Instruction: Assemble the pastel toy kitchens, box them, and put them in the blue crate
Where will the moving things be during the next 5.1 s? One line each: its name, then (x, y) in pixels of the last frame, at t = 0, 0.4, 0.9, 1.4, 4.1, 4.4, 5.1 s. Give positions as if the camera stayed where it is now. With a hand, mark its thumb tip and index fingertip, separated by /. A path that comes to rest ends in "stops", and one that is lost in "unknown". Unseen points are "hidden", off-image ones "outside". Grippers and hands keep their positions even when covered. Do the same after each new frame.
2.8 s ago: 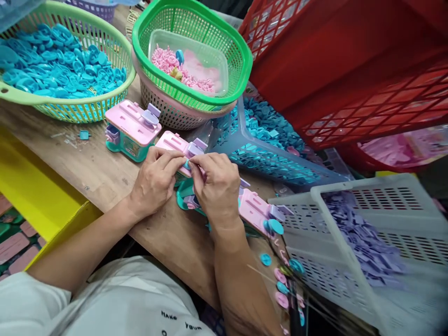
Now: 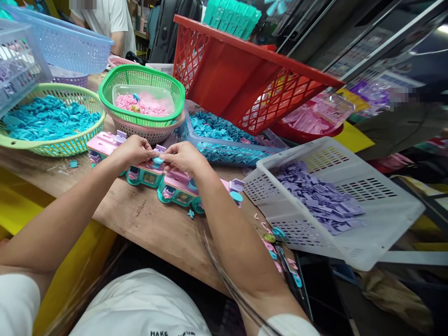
round blue toy disc: (158, 161) (156, 160) (154, 161) (157, 162) (177, 164) stops
left hand: (169, 158)/(151, 154) (168, 156)/(150, 154) (167, 157)/(150, 154) (157, 158)/(149, 155) unknown

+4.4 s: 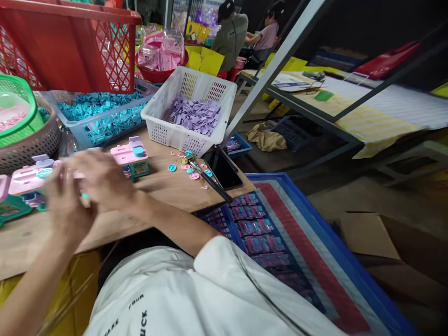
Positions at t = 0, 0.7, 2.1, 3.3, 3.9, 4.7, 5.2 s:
round blue toy disc: hidden hidden outside (1, 197) (26, 197) stops
clear tub of small pink parts: (11, 114) (11, 114) (11, 114) (11, 114) outside outside outside
right hand: (75, 177)/(63, 169) (164, 179)/(167, 177) (5, 198)/(17, 200) (30, 208)/(34, 184) (5, 123)/(10, 115) unknown

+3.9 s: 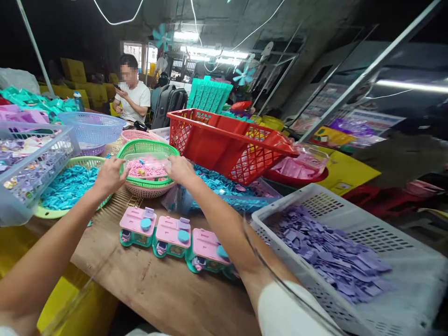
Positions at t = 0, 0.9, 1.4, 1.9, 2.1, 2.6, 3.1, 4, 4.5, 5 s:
clear tub of small pink parts: (147, 166) (147, 158) (147, 154) (149, 160) (151, 161) (151, 161) (151, 166) stops
handful of pink toy pans: hidden (153, 174) (156, 175) (150, 175) (149, 172) (144, 171) (147, 163) (125, 170) (129, 164) (129, 161)
left hand: (130, 168)/(126, 163) (151, 177)/(149, 173) (156, 177)/(153, 178) (155, 176)/(149, 178) (151, 177)/(144, 176) (150, 174)/(143, 175) (153, 166)/(152, 165) (120, 158)/(126, 157) (124, 154)/(131, 154) (126, 150)/(131, 151)

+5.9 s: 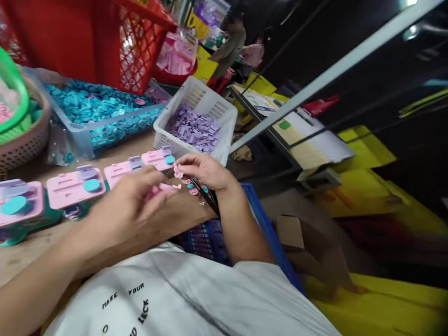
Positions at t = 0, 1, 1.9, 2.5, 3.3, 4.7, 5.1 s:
bunch of tiny pink hooks: (178, 172) (190, 188) hidden hidden hidden hidden hidden
right hand: (172, 167)/(171, 168) (195, 195)/(193, 199) (182, 194)/(180, 196) (183, 195)/(176, 197) (185, 195)/(181, 195) (180, 191)/(175, 195) (168, 204)/(167, 203)

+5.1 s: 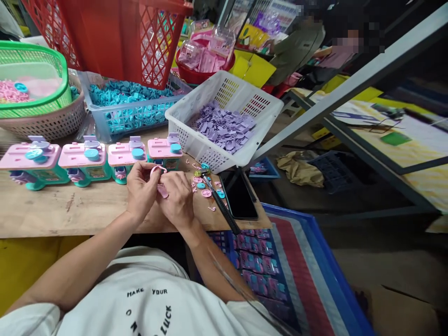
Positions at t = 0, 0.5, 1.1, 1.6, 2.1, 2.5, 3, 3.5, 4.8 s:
pink toy pan: (158, 172) (159, 146) stops
pink toy pan: hidden (163, 192) (163, 192) (163, 192) (165, 183) (167, 174) (167, 183) stops
left hand: (161, 167)/(157, 169) (147, 160)/(159, 160) (156, 161)/(158, 161) (168, 180)/(171, 179) (175, 182)/(172, 183) (171, 169)/(169, 172) (177, 177)/(175, 181) (172, 175)/(170, 179) (169, 180)/(162, 184)
right hand: (153, 184)/(154, 184) (161, 150)/(162, 154) (163, 151)/(162, 157) (185, 168)/(182, 168) (189, 183)/(185, 182) (189, 187)/(188, 189) (184, 188)/(181, 190) (182, 189)/(179, 184) (172, 182)/(174, 182)

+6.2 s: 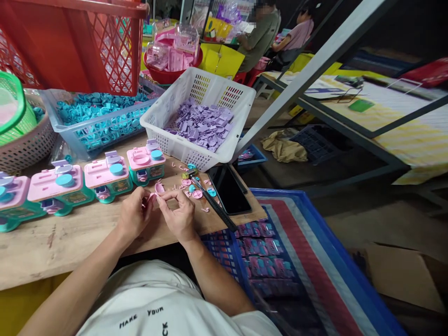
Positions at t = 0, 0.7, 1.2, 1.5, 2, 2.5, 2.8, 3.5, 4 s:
pink toy pan: (152, 197) (139, 201) (88, 182) (92, 176) (97, 173) stops
pink toy pan: hidden hidden hidden hidden hidden (142, 203) (138, 207) (136, 209) (136, 211)
left hand: (153, 198)/(151, 201) (143, 194)/(139, 200) (70, 191)/(82, 184) (86, 194)/(99, 187) (87, 192)/(97, 185) (140, 203)/(144, 201) (141, 202)/(133, 207) (145, 204)/(139, 204) (144, 208)/(136, 206)
right hand: (159, 197)/(161, 200) (146, 207)/(148, 198) (96, 182)/(99, 184) (97, 182)/(101, 183) (111, 178)/(108, 179) (182, 195)/(176, 191) (174, 191)/(171, 196) (164, 209)/(158, 207) (161, 203)/(156, 204)

